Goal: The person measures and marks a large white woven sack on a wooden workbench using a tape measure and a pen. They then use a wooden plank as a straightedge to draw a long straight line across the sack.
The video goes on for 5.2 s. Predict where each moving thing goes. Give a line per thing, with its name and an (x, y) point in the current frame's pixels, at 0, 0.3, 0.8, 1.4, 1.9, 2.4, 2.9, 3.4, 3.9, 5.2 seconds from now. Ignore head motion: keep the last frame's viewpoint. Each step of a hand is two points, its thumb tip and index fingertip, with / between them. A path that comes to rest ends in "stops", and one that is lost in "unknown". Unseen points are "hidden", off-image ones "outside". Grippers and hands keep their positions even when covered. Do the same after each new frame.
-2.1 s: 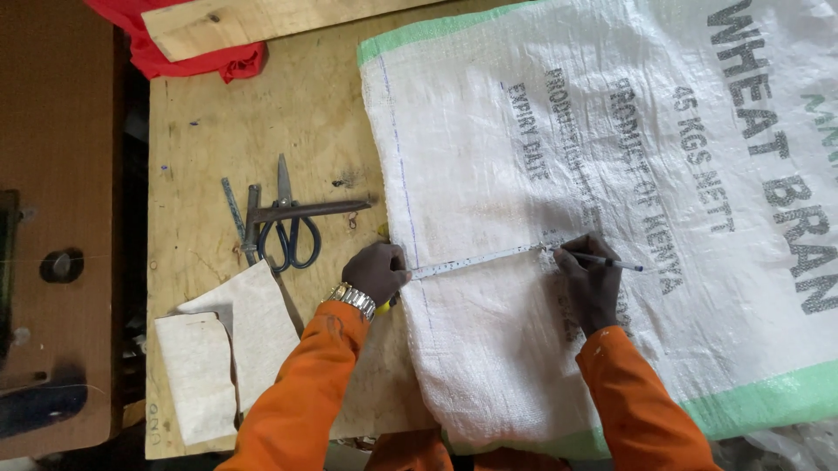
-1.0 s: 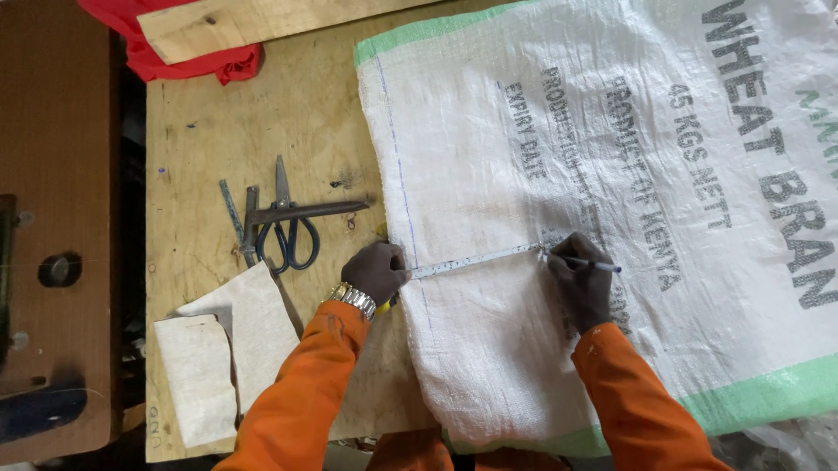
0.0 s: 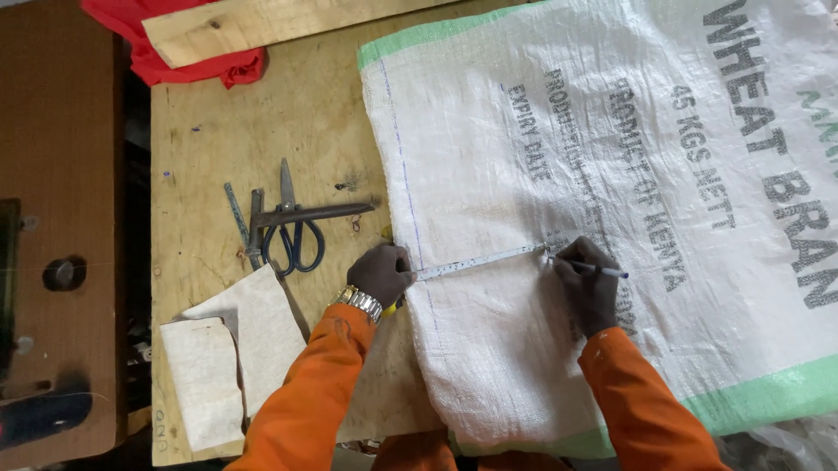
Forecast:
yellow tape measure: (463, 264) (464, 263) (463, 265) (459, 310) (478, 345) (498, 399) (494, 397) (498, 407) (503, 401) (501, 400)
blue-capped ballpoint pen: (591, 267) (592, 264) (596, 328) (520, 376) (563, 413) (624, 409) (601, 402) (652, 422) (649, 419) (640, 411)
left hand: (410, 278)/(411, 277) (412, 278)/(411, 277) (411, 279)/(409, 277) (410, 340)/(401, 348) (424, 369)/(416, 371) (445, 411)/(437, 413) (436, 405)/(438, 407) (445, 417)/(445, 411) stops
right hand: (554, 262)/(556, 258) (554, 264)/(554, 258) (576, 293)/(567, 274) (489, 363)/(522, 308) (542, 386)/(556, 350) (579, 381)/(599, 379) (570, 383)/(584, 373) (613, 400)/(615, 385) (607, 400)/(611, 403) (600, 397)/(607, 399)

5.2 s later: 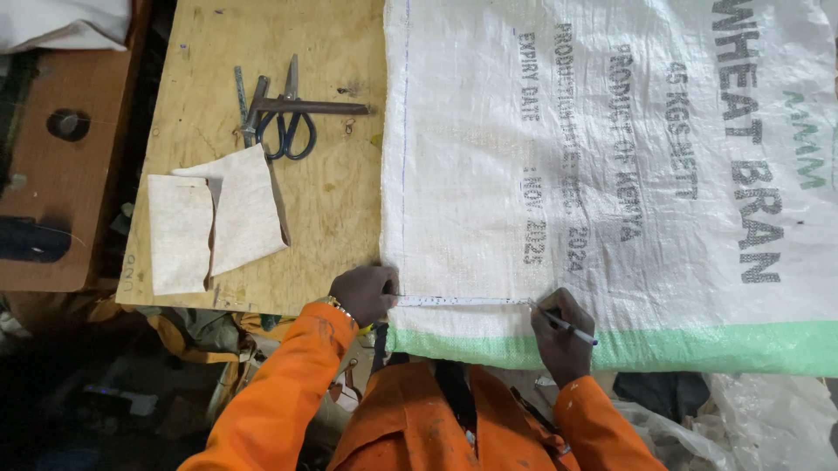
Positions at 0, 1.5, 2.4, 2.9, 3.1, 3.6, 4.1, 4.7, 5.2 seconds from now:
yellow tape measure: (445, 301) (463, 301) (466, 304) (455, 302) (457, 303) (438, 301) (438, 301) (442, 301) (434, 302)
blue-capped ballpoint pen: (566, 324) (399, 348) (370, 310) (373, 324) (376, 327) (582, 278) (565, 301) (568, 299) (589, 289)
left hand: (394, 301)/(392, 298) (396, 295)/(388, 304) (390, 297)/(387, 283) (387, 304)/(386, 288) (387, 305)/(386, 289) (375, 302)/(387, 297) (383, 300)/(388, 299) (386, 301)/(391, 299) (387, 294)/(382, 295)
right hand: (534, 311)/(539, 311) (361, 324)/(347, 303) (317, 342)/(318, 300) (318, 340)/(316, 303) (322, 337)/(321, 297) (537, 275)/(532, 282) (529, 301)/(527, 303) (533, 298)/(527, 306) (551, 286)/(544, 291)

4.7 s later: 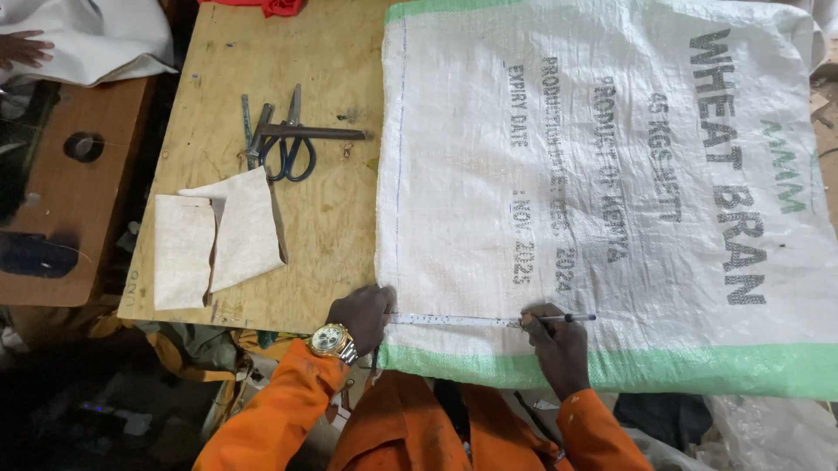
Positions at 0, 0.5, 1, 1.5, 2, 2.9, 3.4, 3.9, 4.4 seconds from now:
yellow tape measure: (439, 319) (430, 319) (524, 205) (552, 207) (554, 209) (551, 206) (554, 205) (553, 211) (555, 212)
blue-capped ballpoint pen: (560, 318) (582, 308) (585, 309) (620, 278) (629, 274) (696, 208) (685, 198) (681, 200) (685, 206)
left hand: (384, 319)/(389, 316) (384, 312)/(380, 312) (476, 206)/(467, 207) (503, 205)/(499, 203) (490, 213)/(500, 203) (490, 216)/(501, 203) (501, 213)/(503, 209) (500, 210)/(503, 206) (500, 210)/(510, 201)
right hand: (527, 317)/(521, 325) (545, 306)/(538, 310) (552, 282)/(545, 272) (592, 252)/(583, 247) (600, 252)/(588, 249) (671, 207)/(671, 202) (660, 202)/(658, 200) (658, 201)/(653, 200) (659, 210)/(656, 206)

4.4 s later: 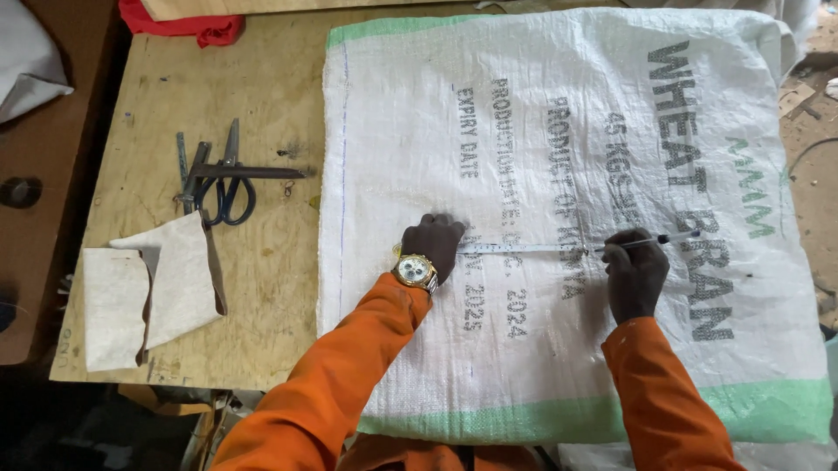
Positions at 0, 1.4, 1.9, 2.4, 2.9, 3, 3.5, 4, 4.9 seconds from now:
right hand: (608, 247)/(604, 243) (608, 250)/(598, 246) (606, 251)/(597, 249) (608, 252)/(599, 248) (606, 256)/(599, 251) (606, 256)/(598, 252) (597, 248)/(595, 241) (596, 246)/(590, 240) (591, 249)/(587, 244)

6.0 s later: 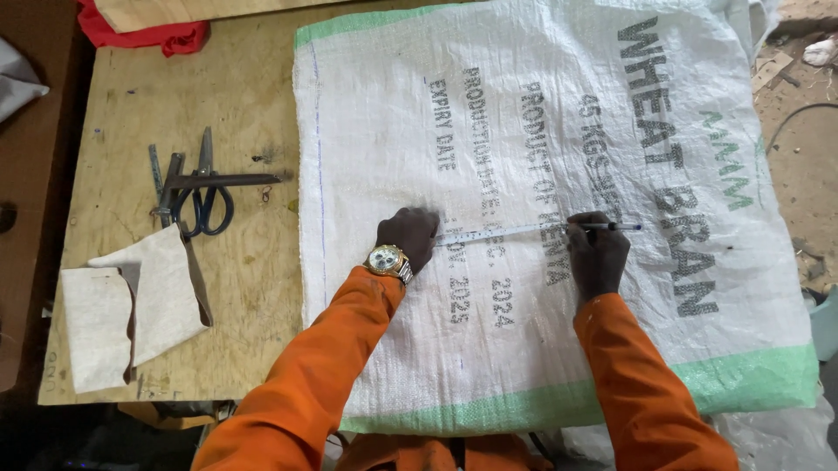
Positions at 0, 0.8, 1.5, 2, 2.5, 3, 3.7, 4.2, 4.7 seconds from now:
yellow tape measure: (482, 234) (492, 309) (499, 360) (501, 355) (503, 357) (504, 357) (506, 358) (436, 293) (463, 56)
blue-capped ballpoint pen: (604, 226) (643, 309) (640, 353) (627, 358) (647, 354) (638, 349) (633, 334) (604, 247) (596, 242)
left hand: (431, 243)/(427, 239) (442, 295)/(437, 295) (446, 372)/(444, 373) (435, 359)/(442, 359) (445, 360)/(443, 359) (445, 359)/(443, 359) (449, 358)/(446, 362) (387, 289)/(384, 288) (414, 68)/(411, 64)
right hand: (570, 229)/(566, 226) (608, 285)/(604, 272) (606, 333)/(598, 322) (598, 344)/(596, 334) (610, 355)/(603, 355) (604, 353)/(599, 359) (604, 340)/(599, 346) (574, 236)/(559, 226) (575, 232)/(564, 224)

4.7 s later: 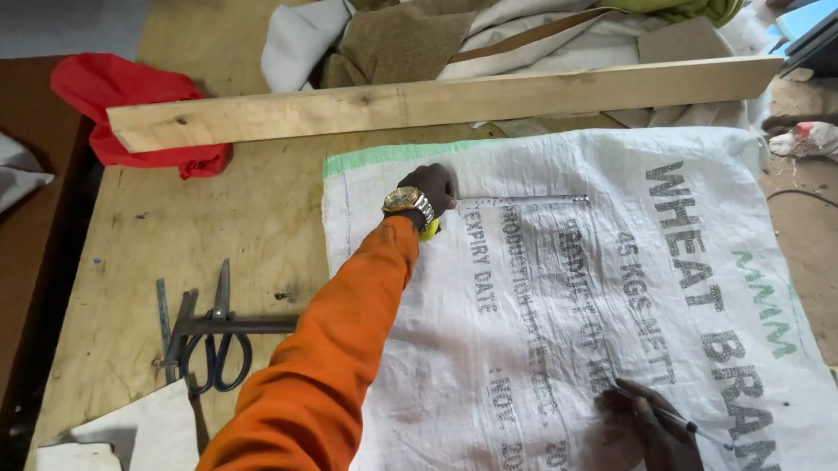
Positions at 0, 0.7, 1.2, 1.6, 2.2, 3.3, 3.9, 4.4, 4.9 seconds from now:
yellow tape measure: (504, 200) (497, 206) (496, 208) (494, 206) (495, 208) (494, 206) (419, 145) (264, 301) (352, 311)
blue-capped ballpoint pen: (661, 413) (666, 337) (612, 185) (608, 190) (606, 187) (621, 218) (632, 403) (543, 407) (436, 425)
left hand: (453, 208)/(449, 204) (447, 208)/(450, 207) (452, 207)/(451, 210) (451, 213)/(449, 209) (453, 214)/(449, 210) (454, 213)/(449, 210) (401, 186)/(402, 178) (266, 324)/(267, 340) (364, 334)/(382, 338)
right hand: (637, 399)/(620, 383) (636, 329)/(622, 319) (577, 196)/(572, 201) (578, 199)/(575, 196) (576, 200)/(572, 199) (601, 195)/(595, 181) (607, 375)/(620, 339) (516, 394)/(513, 355) (385, 416)/(399, 400)

